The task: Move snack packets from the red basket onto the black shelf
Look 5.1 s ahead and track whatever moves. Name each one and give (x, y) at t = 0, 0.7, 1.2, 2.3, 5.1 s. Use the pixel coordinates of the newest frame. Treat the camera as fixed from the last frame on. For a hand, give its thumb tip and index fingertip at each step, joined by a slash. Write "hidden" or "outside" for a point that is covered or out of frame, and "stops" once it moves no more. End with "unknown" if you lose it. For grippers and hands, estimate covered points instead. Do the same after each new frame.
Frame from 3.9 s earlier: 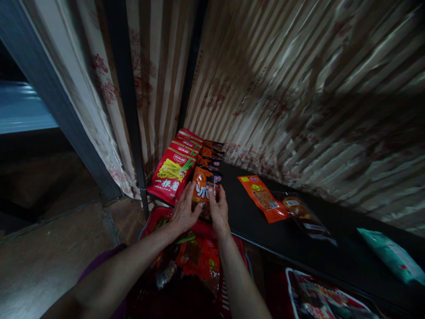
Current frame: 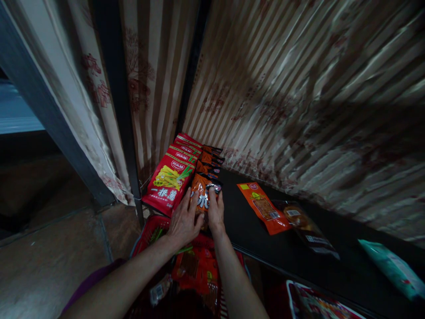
orange and black snack packet: (203, 198) (203, 195) (203, 192) (200, 196) (196, 192)
left hand: (199, 214)/(197, 191) (198, 211)/(197, 189) (198, 210)/(201, 190) (190, 244)/(201, 219) (175, 288)/(178, 285)

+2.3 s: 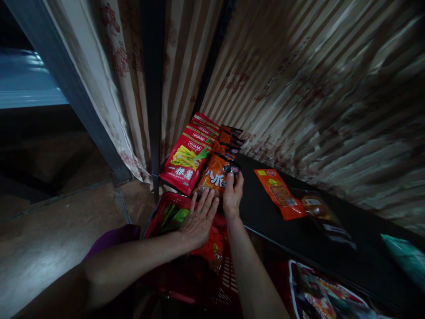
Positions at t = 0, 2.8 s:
left hand: (205, 220)/(218, 200) (187, 253)/(189, 251)
right hand: (232, 175)/(238, 170) (209, 263)/(209, 256)

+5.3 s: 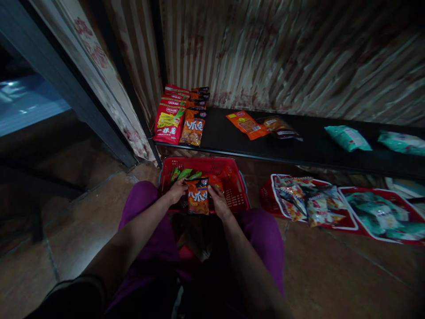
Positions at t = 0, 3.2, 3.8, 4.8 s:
orange and black snack packet: (198, 196) (203, 195) (194, 181) (201, 178)
left hand: (192, 186)/(189, 182) (202, 191)/(199, 190) (188, 177)/(187, 177) (199, 196)/(197, 189)

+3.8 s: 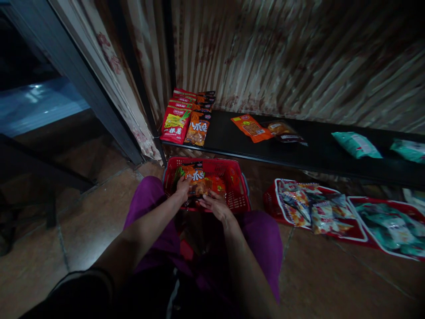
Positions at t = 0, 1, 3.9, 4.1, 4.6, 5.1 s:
left hand: (191, 175)/(190, 175) (200, 193)/(198, 187) (195, 174)/(195, 176) (196, 175)/(196, 177) (200, 171)/(197, 172) (194, 170)/(193, 173)
right hand: (202, 196)/(206, 191) (207, 195)/(213, 188) (211, 191)/(216, 187) (210, 190)/(213, 191) stops

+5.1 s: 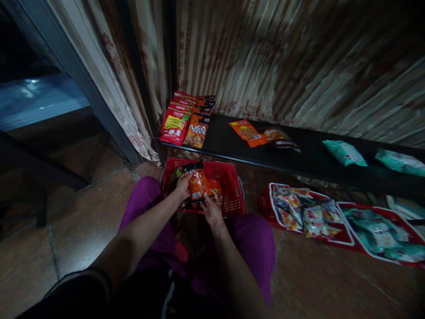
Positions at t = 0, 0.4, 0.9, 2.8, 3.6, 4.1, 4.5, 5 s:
orange and black snack packet: (196, 182) (195, 178) (194, 179) (200, 188) (201, 188) (205, 186) (208, 185) (211, 183)

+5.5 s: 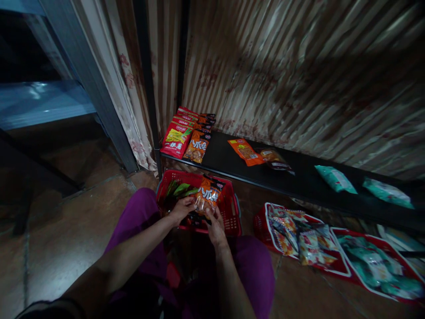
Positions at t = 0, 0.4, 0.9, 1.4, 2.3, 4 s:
orange and black snack packet: (208, 195) (217, 185) (231, 147) (230, 131) (223, 127) (221, 124)
left hand: (200, 206)/(197, 201) (206, 197)/(205, 189) (218, 160)/(219, 154) (223, 141)/(220, 134) (221, 138)/(219, 132) (201, 139)/(203, 131)
right hand: (208, 209)/(210, 202) (218, 197)/(218, 193) (232, 156)/(232, 155) (231, 138)/(232, 137) (225, 132)/(225, 131) (221, 129)/(220, 128)

